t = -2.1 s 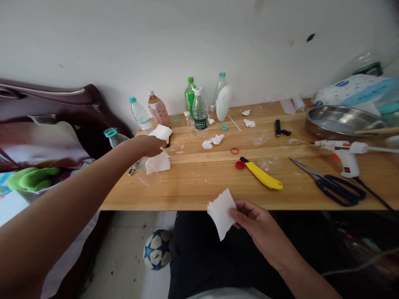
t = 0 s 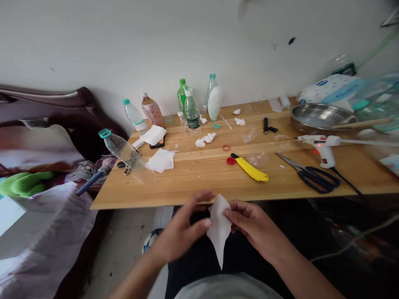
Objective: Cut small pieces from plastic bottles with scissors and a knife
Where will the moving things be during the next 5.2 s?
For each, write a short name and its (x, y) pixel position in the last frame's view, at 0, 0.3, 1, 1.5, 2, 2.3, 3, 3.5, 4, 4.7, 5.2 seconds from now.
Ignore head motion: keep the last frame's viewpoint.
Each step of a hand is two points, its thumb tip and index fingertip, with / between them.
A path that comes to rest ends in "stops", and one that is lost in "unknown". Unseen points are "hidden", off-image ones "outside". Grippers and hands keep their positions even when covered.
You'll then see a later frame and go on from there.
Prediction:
torn white tissue piece: (219, 228) (217, 254) (217, 242) (220, 257) (219, 255) (224, 254) (221, 240) (223, 258) (217, 228) (192, 186) (187, 167)
left hand: (210, 214)/(212, 191) (217, 236)/(217, 224) (202, 234)/(193, 213) (214, 238)/(217, 236) (216, 242)/(207, 245) (219, 242)/(212, 243) (209, 249)/(221, 247) (214, 271)/(224, 272) (215, 224)/(210, 215) (192, 178)/(190, 167) (178, 166)/(180, 156)
right hand: (224, 212)/(220, 215) (219, 222)/(223, 232) (222, 233)/(228, 238) (225, 243)/(231, 242) (237, 244)/(237, 223) (237, 255)/(235, 247) (225, 253)/(221, 258) (231, 239)/(224, 234) (218, 211)/(218, 211) (192, 184)/(193, 175) (193, 167)/(191, 160)

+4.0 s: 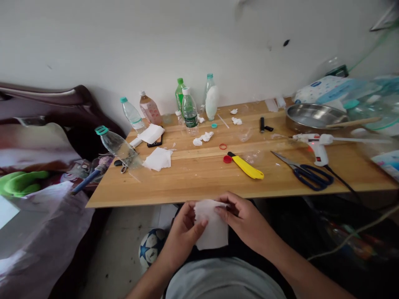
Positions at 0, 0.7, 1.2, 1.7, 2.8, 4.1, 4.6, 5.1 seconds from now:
torn white tissue piece: (211, 223) (190, 186) (185, 167) stops
left hand: (209, 219)/(205, 211) (187, 175)/(186, 164) (175, 164)/(176, 155) (172, 170)/(181, 161) (177, 183)/(181, 169) (175, 181)/(176, 174) (176, 181)/(177, 169) (177, 182)/(181, 171)
right hand: (213, 206)/(213, 206) (187, 180)/(189, 172) (190, 165)/(188, 158) (190, 163)/(185, 161) (194, 168)/(184, 168) (191, 167)/(181, 167) (195, 167)/(182, 166) (199, 165)/(188, 167)

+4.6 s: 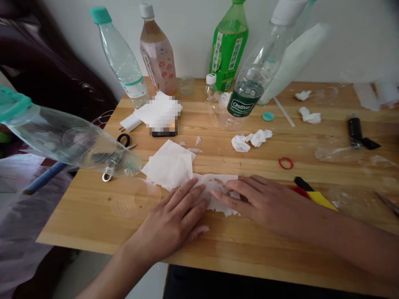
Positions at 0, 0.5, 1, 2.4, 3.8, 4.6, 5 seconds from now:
left hand: (205, 226)/(209, 200) (207, 227)/(215, 202) (205, 223)/(218, 200) (204, 222)/(209, 203) (199, 218)/(208, 207) (196, 203)/(206, 182) (195, 202)/(206, 195)
right hand: (241, 199)/(216, 194) (252, 202)/(228, 197) (251, 209)/(230, 202) (225, 200)/(213, 197) (331, 239)/(324, 241) (236, 185)/(233, 188) (246, 207)/(239, 208)

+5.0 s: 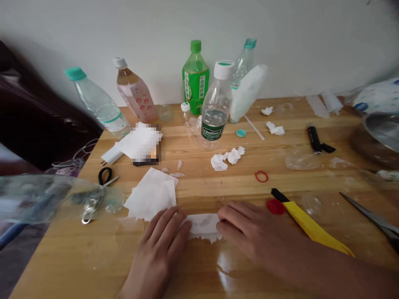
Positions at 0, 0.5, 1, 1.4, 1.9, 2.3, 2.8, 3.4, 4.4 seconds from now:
white tissue sheet: (152, 195) (152, 195) (152, 195) (152, 195) (154, 187) (139, 121) (138, 139) stops
left hand: (179, 236)/(191, 226) (175, 251)/(191, 232) (178, 253)/(195, 237) (174, 227)/(179, 209) (169, 237)/(176, 220) (181, 240)/(188, 228) (179, 236)/(188, 221) (182, 235)/(189, 223) (182, 237)/(189, 225)
right hand: (230, 232)/(223, 234) (235, 233)/(225, 237) (230, 187)/(215, 189) (179, 186)/(183, 180) (168, 170)/(167, 171) (127, 83)/(123, 89) (144, 118)/(138, 118) (172, 165)/(174, 161) (179, 163)/(178, 158)

